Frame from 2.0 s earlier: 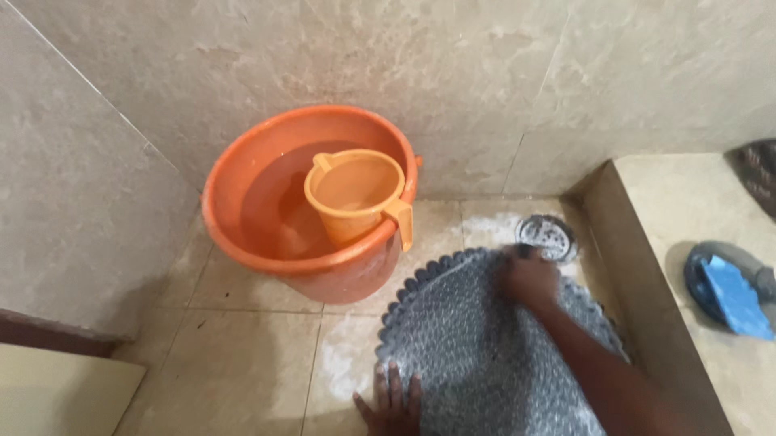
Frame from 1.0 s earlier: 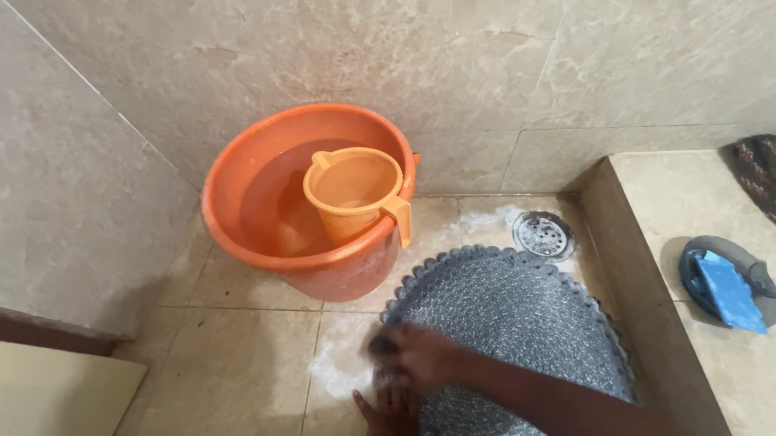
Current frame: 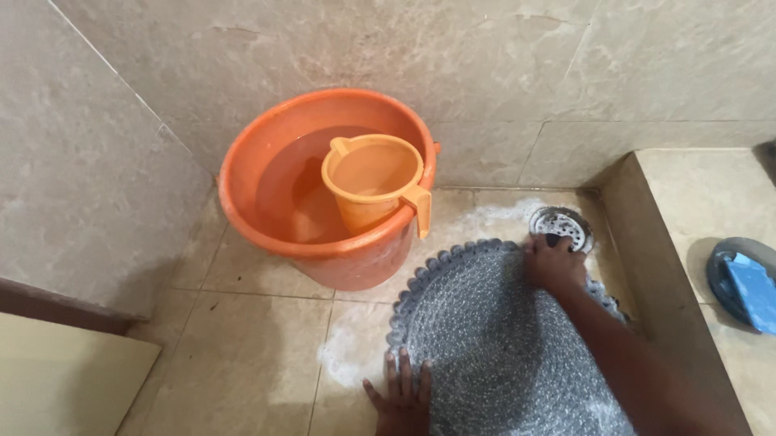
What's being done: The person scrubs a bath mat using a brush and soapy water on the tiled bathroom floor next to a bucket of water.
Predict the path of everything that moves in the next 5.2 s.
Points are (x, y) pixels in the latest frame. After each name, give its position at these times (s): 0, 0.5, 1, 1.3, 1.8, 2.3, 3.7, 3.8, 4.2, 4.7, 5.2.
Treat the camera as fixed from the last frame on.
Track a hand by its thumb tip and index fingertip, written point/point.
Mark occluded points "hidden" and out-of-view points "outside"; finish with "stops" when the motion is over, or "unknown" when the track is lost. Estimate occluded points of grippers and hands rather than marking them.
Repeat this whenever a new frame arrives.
black scrub brush with pink bristles: (553, 247) (512, 257) (481, 375) (575, 275) (571, 259) (477, 276) (578, 284) (577, 296) (564, 316) stops
left hand: (420, 387)/(423, 358) (423, 391)/(422, 362) (417, 393)/(424, 361) (426, 411)/(423, 366) (423, 395)/(423, 359) (428, 398)/(430, 357) (427, 396)/(430, 363) (426, 390)/(430, 358) (431, 388)/(432, 356) (427, 385)/(427, 359) (428, 392)/(428, 366)
right hand: (520, 248)/(531, 234) (490, 263)/(504, 272) (472, 401)/(458, 372) (560, 286)/(556, 260) (547, 262)/(561, 257) (463, 283)/(482, 296) (558, 299)/(559, 271) (560, 312)/(564, 279) (482, 148)/(451, 154) (322, 142)/(332, 157) (437, 237)/(439, 267)

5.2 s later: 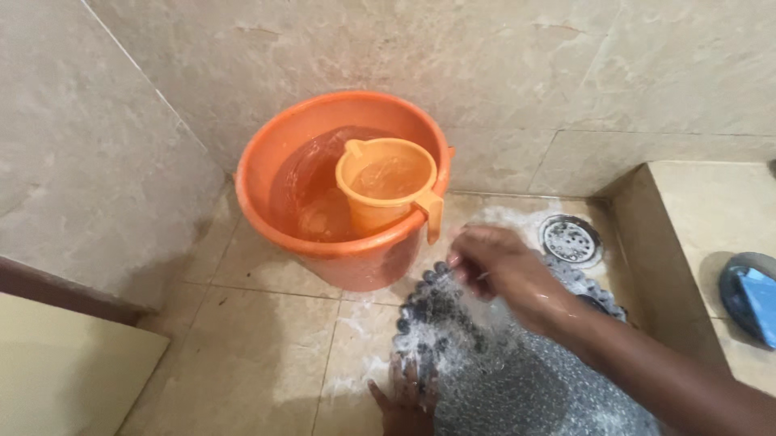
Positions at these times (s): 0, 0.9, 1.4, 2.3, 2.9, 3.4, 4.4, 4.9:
black scrub brush with pink bristles: (592, 306) (592, 306) (592, 306) (491, 409) (492, 398) (560, 307) (573, 254) (459, 327)
left hand: (430, 390)/(432, 364) (431, 396)/(435, 357) (425, 394)/(433, 358) (443, 397)/(436, 352) outside/(442, 351) (443, 405)/(442, 360) (442, 397)/(446, 354) (446, 410)/(442, 357)
right hand: (457, 236)/(457, 266) (355, 147)/(371, 157) (513, 332)/(508, 352) outside/(445, 428) (461, 431)/(448, 405) (500, 324)/(502, 305) (525, 265)/(531, 267) (426, 349)/(413, 324)

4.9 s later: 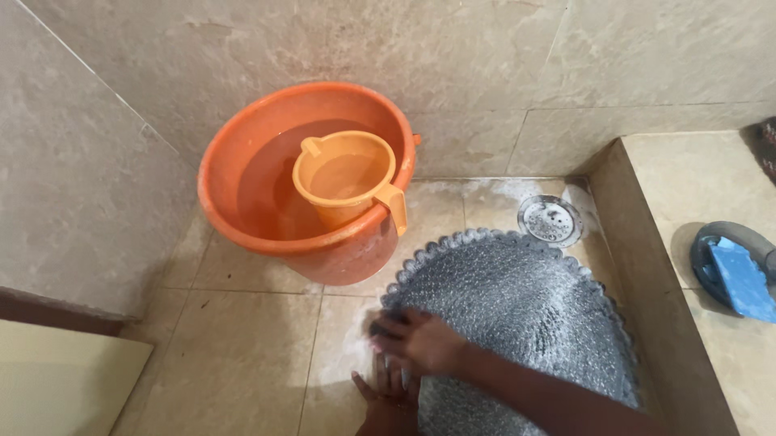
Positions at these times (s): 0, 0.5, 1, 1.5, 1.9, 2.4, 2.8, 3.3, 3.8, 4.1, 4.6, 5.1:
black scrub brush with pink bristles: (390, 326) (409, 280) (516, 231) (473, 236) (367, 332) (442, 308) (404, 270) (420, 387) outside (509, 293) (529, 266) (393, 297)
left hand: (425, 402)/(418, 349) (420, 399)/(417, 351) (406, 381)/(419, 350) (399, 388)/(413, 352) (409, 391)/(414, 357) (411, 386)/(404, 348) (385, 376)/(370, 326) (378, 353)/(383, 342) (381, 351)/(387, 354) (439, 357)/(431, 348) (440, 403)/(404, 318) (407, 370)/(400, 325)
right hand: (395, 344)/(382, 320) (408, 304)/(408, 285) (493, 244)/(502, 230) (457, 254)/(465, 245) (377, 338)/(369, 320) (450, 326)/(442, 300) (399, 294)/(393, 274) (424, 392)/(422, 350) outside/(444, 411) (504, 288)/(505, 262) (523, 286)/(524, 247) (394, 327)/(381, 298)

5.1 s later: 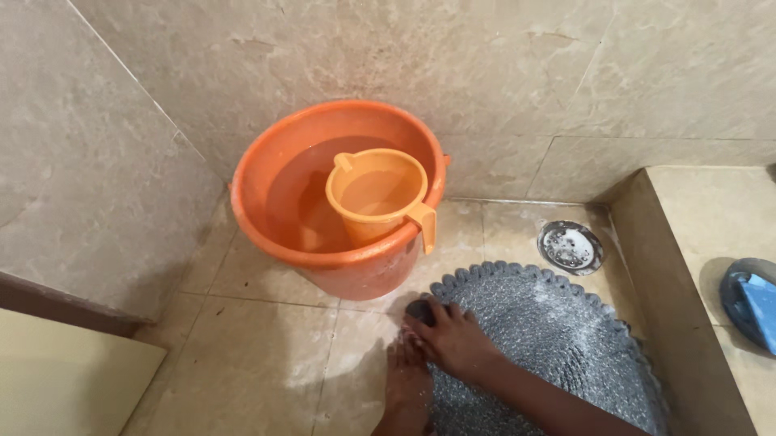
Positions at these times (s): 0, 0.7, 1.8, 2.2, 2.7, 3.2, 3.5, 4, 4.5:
black scrub brush with pink bristles: (422, 316) (564, 265) (529, 267) (407, 321) (438, 298) (574, 271) (400, 314) (428, 305) (535, 271)
left hand: (424, 391)/(418, 344) (418, 371)/(412, 342) (418, 376)/(414, 344) (427, 416)/(417, 353) (428, 429)/(414, 351) (430, 432)/(411, 344) (428, 427)/(412, 350) (428, 431)/(414, 346) (451, 404)/(440, 395)
right hand: (420, 347)/(407, 316) (538, 268)/(546, 254) (501, 273)/(520, 278) (411, 339)/(407, 318) (434, 316)/(442, 303) (540, 271)/(544, 265) (403, 330)/(398, 311) (432, 321)/(441, 310) (518, 263)/(530, 234)

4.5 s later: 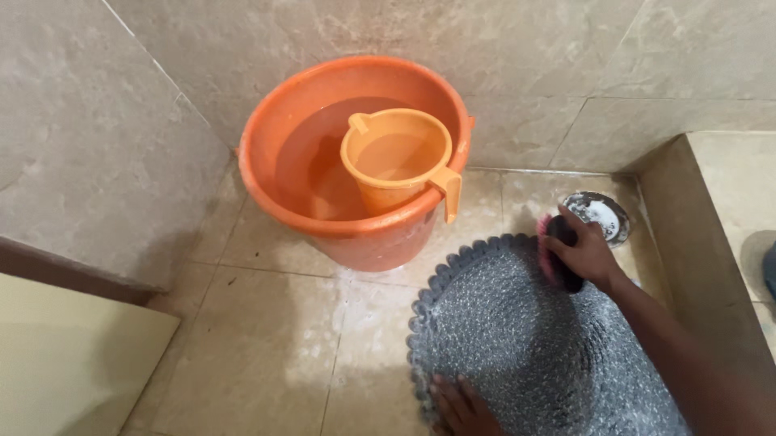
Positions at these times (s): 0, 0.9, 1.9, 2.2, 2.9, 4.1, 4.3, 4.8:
black scrub brush with pink bristles: (560, 253) (609, 391) (462, 272) (513, 261) (433, 282) (485, 272) (403, 310) (433, 289)
round grey scalloped bath mat: (540, 343) (521, 357) (522, 364) stops
left hand: (465, 386)/(454, 376) (436, 367)/(460, 305) (428, 387)/(430, 353) (431, 385)/(432, 360) (424, 374)/(426, 353) (420, 417)/(426, 351) outside/(425, 351) outside/(424, 352)
right hand: (543, 244)/(556, 213) (630, 430)/(581, 375) (453, 284)/(468, 288) (485, 268)/(501, 272) (431, 290)/(440, 284) (461, 290)/(479, 292) (405, 330)/(412, 311) (422, 310)/(423, 294)

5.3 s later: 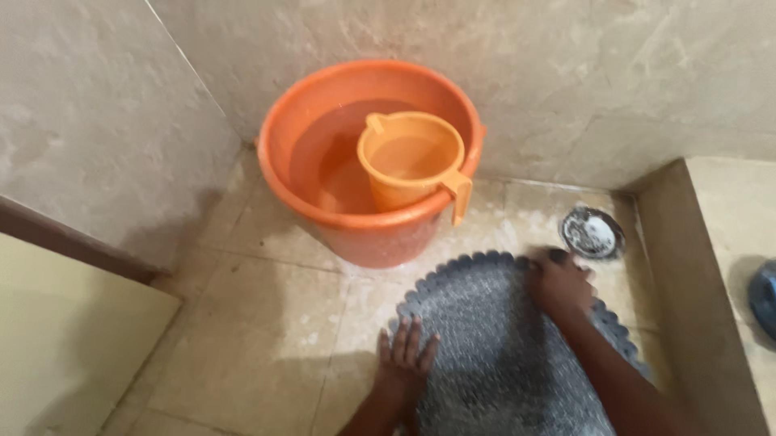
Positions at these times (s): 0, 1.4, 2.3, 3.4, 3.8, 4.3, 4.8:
black scrub brush with pink bristles: (554, 265) (575, 302) (413, 300) (532, 269) (565, 266) (428, 292) (443, 284)
left hand: (412, 431)/(428, 334) (431, 310)/(461, 282) (435, 367)/(434, 339) (433, 365)/(436, 337) (440, 368)/(441, 337) (437, 374)/(434, 335) (434, 371)/(437, 332)
right hand: (514, 265)/(524, 264) (556, 310)/(580, 273) (419, 319)/(416, 294) (508, 281)/(526, 270) (537, 265)/(546, 263) (423, 307)/(422, 287) (439, 305)/(454, 288)

